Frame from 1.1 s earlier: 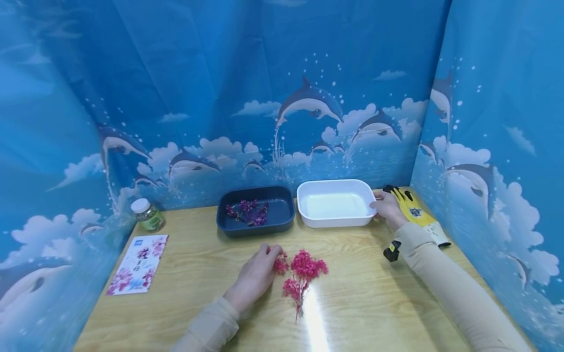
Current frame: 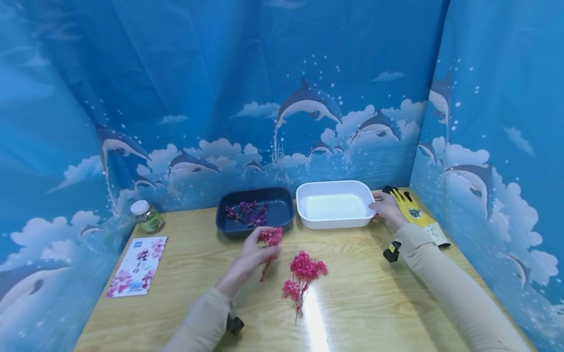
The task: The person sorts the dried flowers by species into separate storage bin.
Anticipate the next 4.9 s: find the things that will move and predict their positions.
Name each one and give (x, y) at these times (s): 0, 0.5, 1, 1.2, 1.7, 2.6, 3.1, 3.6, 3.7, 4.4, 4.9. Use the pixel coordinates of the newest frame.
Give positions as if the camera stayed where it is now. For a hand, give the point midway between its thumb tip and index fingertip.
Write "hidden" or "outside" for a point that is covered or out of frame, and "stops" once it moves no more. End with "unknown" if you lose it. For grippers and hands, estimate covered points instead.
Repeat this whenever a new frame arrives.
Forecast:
small pink dried flower sprig: (271, 244) (279, 230) (287, 208) (291, 202) (298, 197) (303, 198) (316, 204) stops
left hand: (277, 239) (277, 222) (280, 200) (284, 195) (292, 189) (299, 191) (295, 185) (290, 195) (290, 199) (299, 230) (309, 253)

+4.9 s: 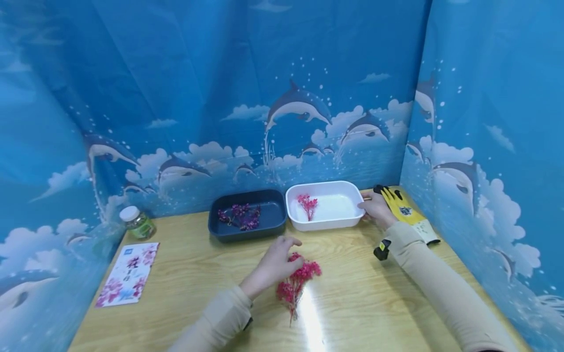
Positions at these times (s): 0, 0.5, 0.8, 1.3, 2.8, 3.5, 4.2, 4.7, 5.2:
long pink dried flower sprig: (290, 286) hidden hidden hidden (290, 262) (286, 255) (287, 233) (292, 214) (298, 196)
bushy pink dried flower sprig: (306, 274) (306, 274) (308, 271) (307, 267) (302, 258) (298, 262) stops
left hand: (302, 253) (310, 268) (308, 271) (301, 268) (285, 269) (279, 258) (287, 237) (290, 217) (296, 197)

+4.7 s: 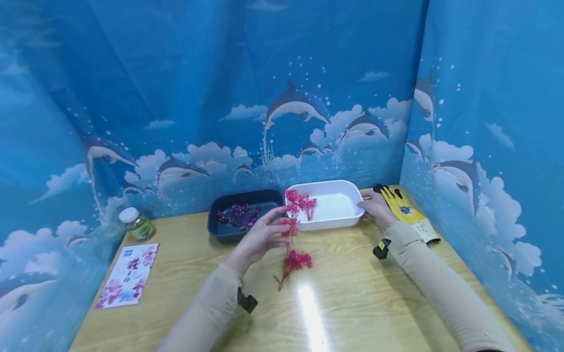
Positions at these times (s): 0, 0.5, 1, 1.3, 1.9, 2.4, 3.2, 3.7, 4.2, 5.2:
long pink dried flower sprig: (291, 214) (297, 196) (310, 192) (314, 192) (321, 198) (326, 205) stops
left hand: (289, 217) (295, 197) (308, 192) (311, 193) (312, 198) (304, 189) (287, 221) (293, 248) (301, 264) (291, 265)

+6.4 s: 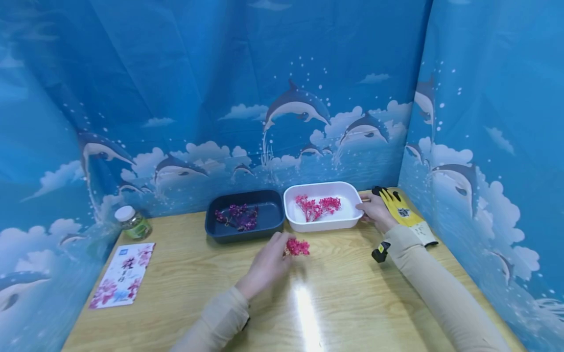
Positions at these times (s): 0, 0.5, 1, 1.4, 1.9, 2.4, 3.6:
bushy pink dried flower sprig: (295, 248) (297, 238) (300, 228) (306, 216) (311, 201) (314, 192) hidden
left hand: (292, 250) (299, 239) (304, 228) (305, 216) (314, 201) (316, 191) unknown

